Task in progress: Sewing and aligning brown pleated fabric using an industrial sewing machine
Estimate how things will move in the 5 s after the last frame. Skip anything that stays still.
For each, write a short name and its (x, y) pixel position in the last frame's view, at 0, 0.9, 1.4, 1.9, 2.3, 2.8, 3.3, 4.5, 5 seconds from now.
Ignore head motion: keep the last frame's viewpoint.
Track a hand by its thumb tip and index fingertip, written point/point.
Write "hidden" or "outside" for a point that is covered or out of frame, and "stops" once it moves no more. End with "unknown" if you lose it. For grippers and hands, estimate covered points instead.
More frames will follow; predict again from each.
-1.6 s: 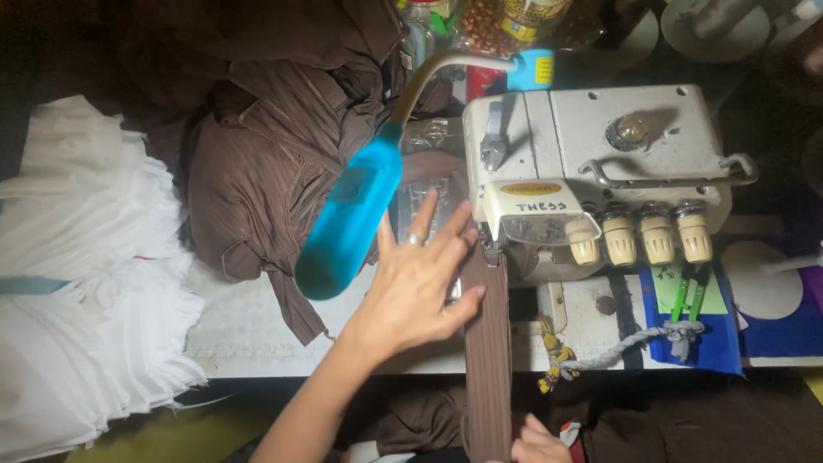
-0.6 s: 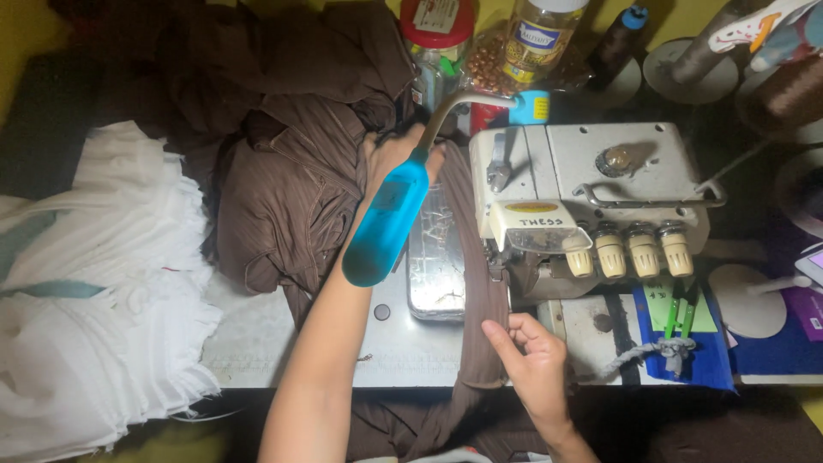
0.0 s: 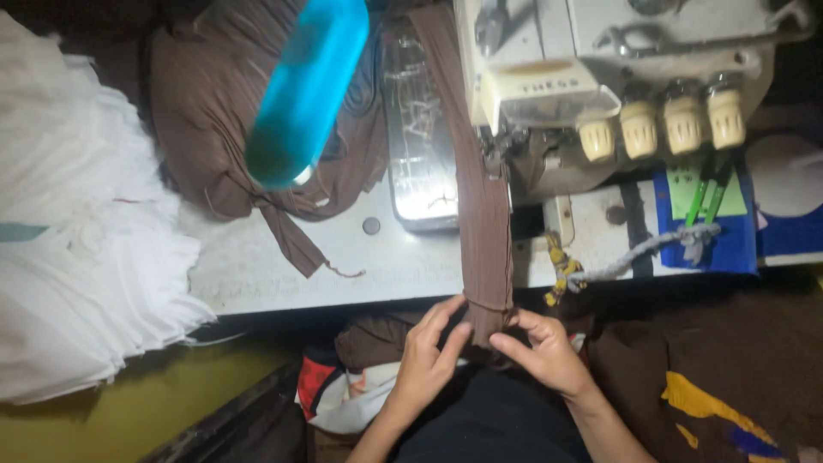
brown pleated garment: (487, 283) (492, 317) (495, 319) (491, 340) (492, 298) (468, 240) (430, 185) (413, 188) (418, 177)
left hand: (466, 325)/(465, 297) (463, 332)/(458, 335) (469, 342)/(445, 351) (452, 376)/(445, 378) (440, 320)/(437, 317) (414, 233)/(404, 232) (393, 119)/(383, 132) (462, 268)/(426, 253) (376, 112)/(374, 107)
right hand: (494, 338)/(491, 334) (525, 372)/(541, 348) (546, 365)/(549, 361) (540, 389)/(541, 374) (549, 343)/(552, 326) (537, 272)/(532, 261) (524, 204)/(497, 194) (497, 238)/(444, 222) (450, 257)/(451, 227)

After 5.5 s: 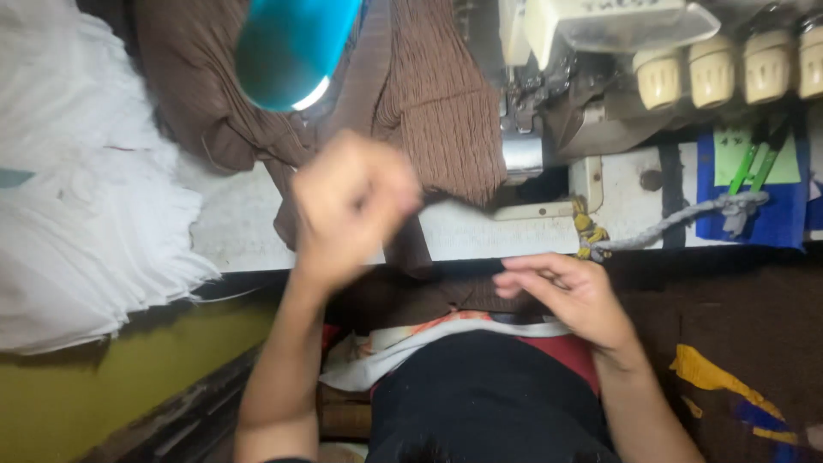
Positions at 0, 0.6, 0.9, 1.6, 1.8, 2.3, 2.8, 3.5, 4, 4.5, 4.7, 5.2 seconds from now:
long brown fabric strip: (437, 296) (500, 295) (521, 318) (515, 246) (513, 234) (503, 218) (524, 206) (626, 302) (598, 411) (460, 295) (331, 161) (310, 163)
green thread snips: (755, 165) (755, 165) (755, 165) (645, 254) (544, 270) (655, 242) (723, 197) stops
gray and yellow braided cord: (669, 225) (669, 225) (669, 225) (606, 259) (606, 259) (606, 260) (687, 224) stops
left hand: (398, 176)/(406, 181) (453, 308)/(455, 308) (461, 346)/(473, 319) (470, 266)/(501, 194) (470, 271)/(503, 200) (436, 250)/(468, 178) (476, 259)/(524, 184) (550, 441)/(617, 369) outside/(645, 350) outside/(9, 360) outside (493, 227)/(482, 211)
right hand: (516, 277)/(506, 265) (626, 307)/(617, 296) outside/(821, 212) (630, 257)/(645, 225) (521, 277)/(548, 243) (627, 229)/(654, 209) (613, 262)/(643, 283) (720, 270)/(654, 246) unknown

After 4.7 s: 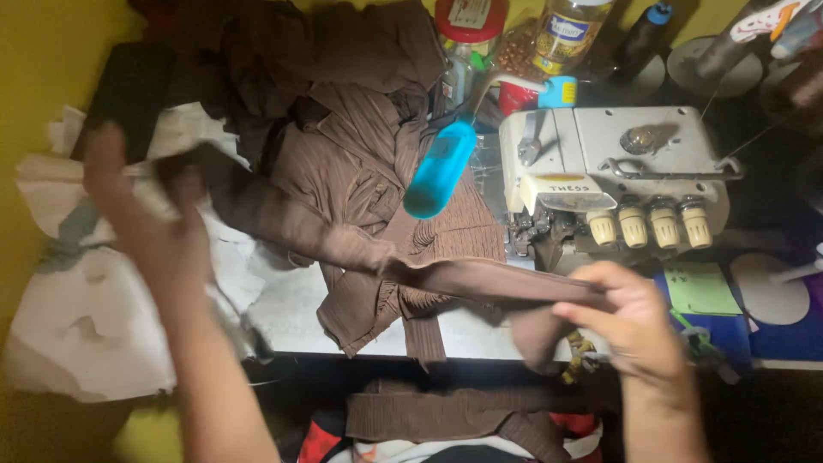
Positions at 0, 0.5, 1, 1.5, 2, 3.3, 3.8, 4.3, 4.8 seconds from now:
brown pleated garment: (450, 238) (450, 238) (450, 238) (450, 238) (450, 238) (470, 248) (478, 231) (479, 235) (480, 226)
long brown fabric strip: (386, 261) (380, 256) (371, 254) (367, 256) (372, 262) (358, 237) (367, 236) (367, 229) (353, 230)
left hand: (176, 180)/(121, 148) (501, 300)/(493, 292) (486, 310)/(499, 296) (483, 309)/(492, 303) (465, 315)/(471, 301) (458, 186)/(475, 156) (489, 245)/(481, 242) (491, 256)/(508, 233) (524, 277)/(534, 245)
right hand: (561, 312)/(571, 292) (512, 307)/(498, 306) (510, 311)/(499, 307) (529, 306)/(494, 306) (515, 299)/(514, 297) (516, 278)/(497, 226) (517, 263)/(503, 232) (496, 278)/(512, 256) (518, 331)/(524, 303)

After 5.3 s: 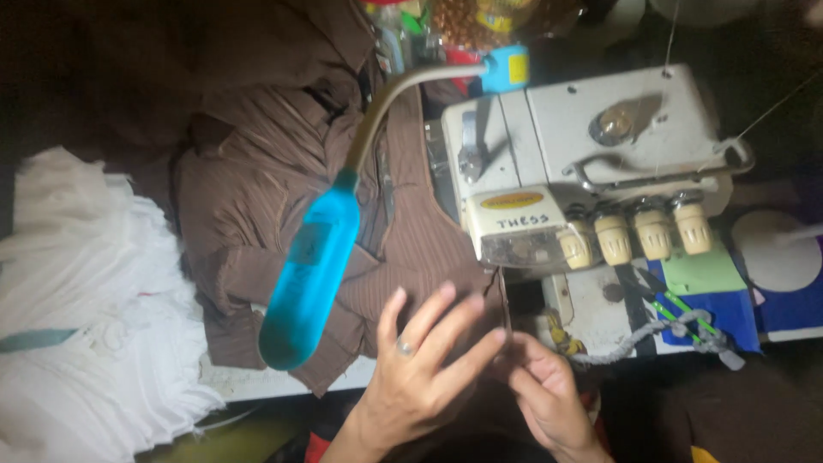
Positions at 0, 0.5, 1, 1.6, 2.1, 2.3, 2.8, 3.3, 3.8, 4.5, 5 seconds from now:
brown pleated garment: (435, 264) (435, 296) (432, 298) (427, 296) (424, 309) (433, 318) (434, 311) (429, 314) (433, 294) (417, 257) (411, 260)
long brown fabric strip: (264, 277) (250, 297) (247, 296) (250, 299) (263, 310) (272, 312) (270, 305) (282, 341) (279, 339) (267, 341) (267, 343)
left hand: (478, 359)/(502, 329) (475, 386)/(492, 374) (482, 375)/(482, 376) (492, 359)/(473, 335) (487, 393)/(453, 389) (489, 409)/(500, 393) (489, 418)/(501, 394) (478, 443)/(473, 421) (473, 338)/(473, 327) (470, 321)/(477, 304) (456, 364)/(483, 329)
right hand: (497, 365)/(489, 326) (507, 385)/(494, 340) (507, 383)/(506, 350) (509, 367)/(501, 363) (504, 370)/(500, 374) (506, 372)/(505, 366) (507, 376)/(498, 366) (503, 385)/(494, 386) (502, 379)/(510, 381) (497, 315)/(521, 355) (502, 313)/(525, 349)

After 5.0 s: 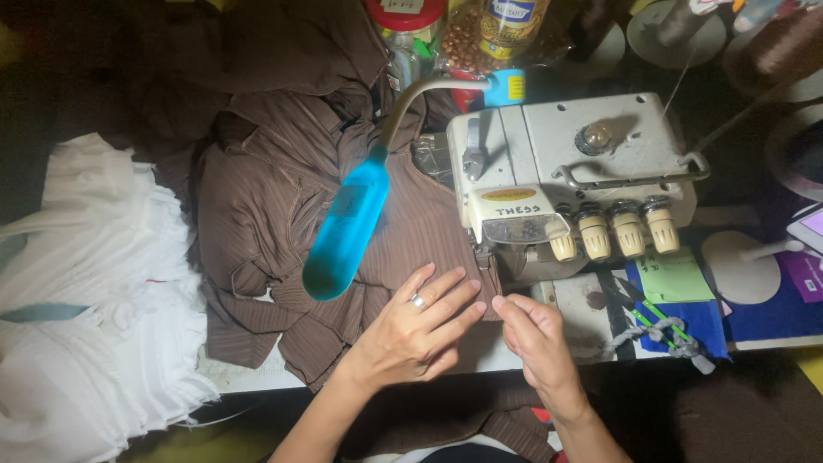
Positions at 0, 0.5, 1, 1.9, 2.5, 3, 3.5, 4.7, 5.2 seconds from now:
brown pleated garment: (422, 238) (413, 209) (383, 301) (408, 296) (447, 316) (452, 306) (451, 293) (442, 341) (446, 311)
long brown fabric strip: (283, 315) (285, 314) (274, 317) (301, 354) (355, 367) (388, 375) (389, 403) (426, 444) (461, 390)
left hand: (455, 342)/(482, 306) (441, 289)/(473, 262) (463, 279)/(453, 238) (488, 327)/(491, 263) (426, 395)/(428, 371) (309, 422)/(318, 429) (340, 460)/(346, 424) outside/(367, 435) (410, 381)/(391, 360)
right hand: (496, 300)/(516, 333) (499, 262)/(499, 306) (478, 329)/(468, 340) (467, 376)/(463, 376) (471, 378)/(464, 356) (489, 426)/(492, 422) (484, 422)/(491, 409) outside/(479, 389) (505, 378)/(509, 378)

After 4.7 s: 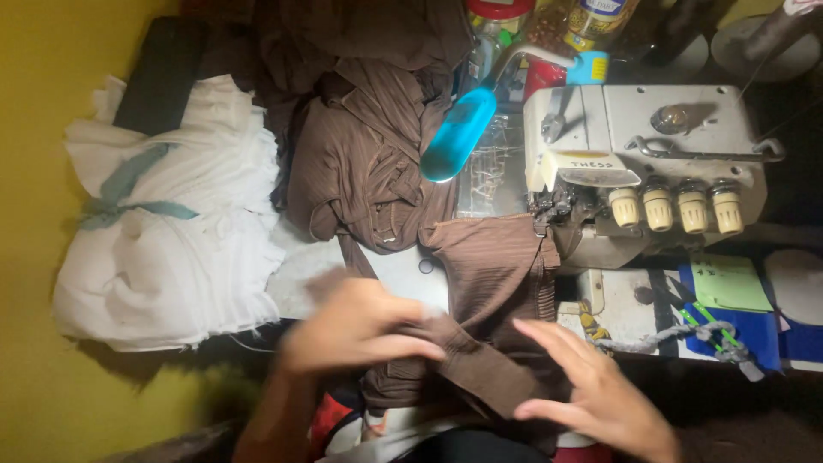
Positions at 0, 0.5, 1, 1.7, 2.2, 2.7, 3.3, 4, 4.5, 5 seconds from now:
brown pleated garment: (495, 277) (502, 255) (498, 236) (502, 254) (491, 238) (497, 260) (509, 268) (488, 262) (517, 266) (499, 277)
long brown fabric strip: (469, 360) (505, 323) (480, 317) (497, 329) (498, 300) (604, 391) hidden hidden hidden hidden
left hand: (430, 353)/(423, 336) (467, 295)/(450, 283) (524, 310)/(520, 299) (487, 257)/(504, 251) (500, 274)/(505, 281) (497, 315)/(479, 294) (544, 364)/(540, 358) (460, 146)/(463, 158) (495, 282)/(482, 256) (442, 298)/(445, 303)
right hand: (523, 417)/(520, 332) (544, 328)/(548, 329) (518, 329)/(525, 280) (523, 324)/(514, 314) (512, 293)/(526, 279) (695, 382)/(697, 374) (462, 300)/(467, 270) (507, 300)/(514, 266) (503, 359)/(507, 354) (512, 329)/(560, 299)

